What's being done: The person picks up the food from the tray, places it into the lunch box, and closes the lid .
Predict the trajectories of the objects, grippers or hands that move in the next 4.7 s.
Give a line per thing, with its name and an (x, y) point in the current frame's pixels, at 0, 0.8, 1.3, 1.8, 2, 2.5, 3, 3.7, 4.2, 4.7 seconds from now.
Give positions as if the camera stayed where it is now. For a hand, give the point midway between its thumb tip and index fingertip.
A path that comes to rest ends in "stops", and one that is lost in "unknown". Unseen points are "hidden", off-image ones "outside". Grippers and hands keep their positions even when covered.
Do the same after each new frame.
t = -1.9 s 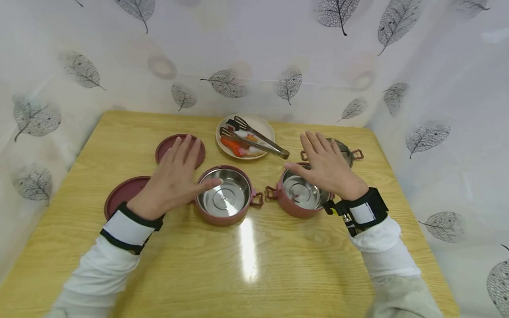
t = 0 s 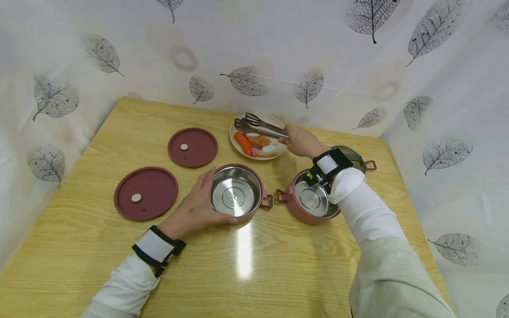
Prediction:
metal tongs: (266, 129) (272, 124) (279, 137) (271, 184) (266, 196) (263, 204) (266, 204) (291, 149) (291, 144) (287, 142)
black seaweed sushi roll: (246, 123) (247, 117) (247, 129) (233, 184) (231, 198) (230, 207) stops
right hand: (282, 139) (285, 131) (297, 148) (293, 188) (289, 199) (284, 204) (286, 204) (309, 160) (308, 149) (301, 149)

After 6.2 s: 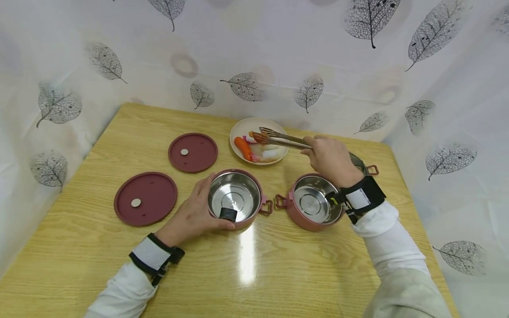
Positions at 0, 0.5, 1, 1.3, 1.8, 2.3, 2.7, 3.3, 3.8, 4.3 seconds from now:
metal tongs: (288, 140) (288, 140) (279, 162) (271, 184) (264, 196) (260, 201) (263, 196) (271, 159) (270, 152) (269, 152)
golden fried chicken piece: (262, 137) (257, 136) (243, 158) (233, 185) (232, 200) (229, 204) stops
right hand: (305, 150) (309, 153) (302, 167) (291, 189) (283, 200) (280, 205) (283, 198) (288, 171) (283, 161) (283, 161)

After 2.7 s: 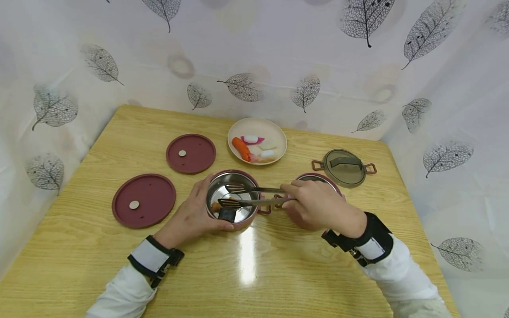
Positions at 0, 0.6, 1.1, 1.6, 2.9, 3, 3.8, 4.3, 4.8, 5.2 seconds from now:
metal tongs: (261, 196) (269, 159) (267, 152) (267, 152) (271, 141) (273, 141) (279, 162) (271, 184) (265, 188) (264, 190)
orange-red sausage: (242, 148) (242, 148) (242, 148) (242, 149) (243, 134) (244, 134) (236, 159) (234, 188) (234, 195) (233, 194)
right hand: (281, 198) (286, 170) (281, 161) (281, 161) (286, 153) (288, 154) (296, 168) (290, 185) (283, 190) (282, 193)

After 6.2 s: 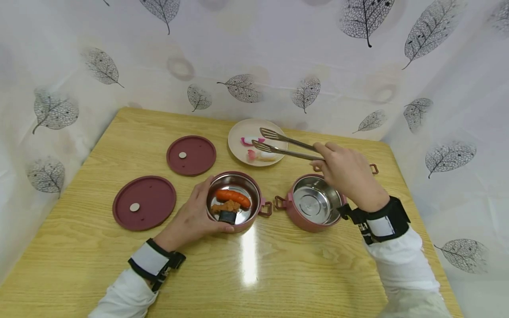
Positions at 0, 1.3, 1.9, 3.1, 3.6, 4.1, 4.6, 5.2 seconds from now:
metal tongs: (296, 148) (293, 156) (293, 148) (277, 182) (275, 179) (277, 176) (294, 158) (288, 153)
pink-tailed shrimp nigiri: (262, 156) (263, 151) (260, 140) (233, 183) (232, 181) (233, 175) (251, 152) (256, 149)
right hand: (313, 156) (314, 162) (312, 160) (298, 186) (294, 184) (299, 182) (314, 166) (306, 163)

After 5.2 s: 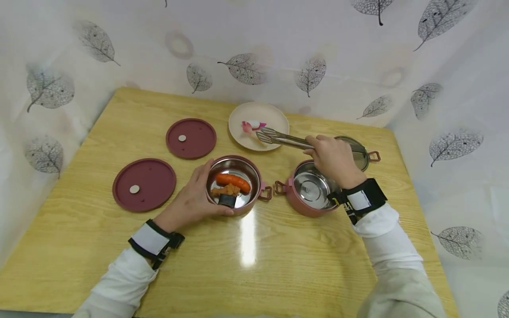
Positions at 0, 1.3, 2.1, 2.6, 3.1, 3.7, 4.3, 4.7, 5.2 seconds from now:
metal tongs: (289, 140) (314, 136) (291, 140) (290, 138) (320, 138) (369, 165) (371, 201) (356, 205) (359, 198)
pink-tailed shrimp nigiri: (258, 135) (261, 137) (261, 137) (262, 133) (281, 127) (321, 150) (321, 195) (314, 201) (316, 196)
left hand: (222, 184) (299, 205) (309, 184) (309, 184) (310, 186) stops
right hand: (308, 150) (329, 147) (305, 147) (306, 145) (338, 148) (391, 177) (392, 207) (377, 210) (379, 205)

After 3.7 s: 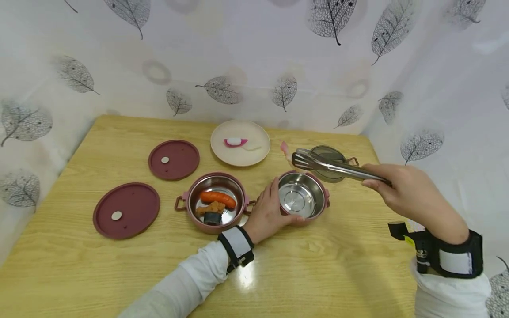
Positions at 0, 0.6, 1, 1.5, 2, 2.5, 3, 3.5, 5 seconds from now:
metal tongs: (340, 169) (347, 203) (334, 208) (336, 201) (302, 153) (263, 140) (258, 141) (262, 134) (336, 181)
pink-tailed shrimp nigiri: (295, 158) (302, 202) (296, 209) (298, 203) stops
magenta and white octopus nigiri: (235, 141) (235, 141) (235, 141) (235, 141) (235, 141) (235, 141) (236, 141) (238, 131) (296, 168)
right hand: (361, 178) (366, 207) (354, 211) (354, 206) (321, 160) (279, 144) (270, 142) (277, 139) (354, 191)

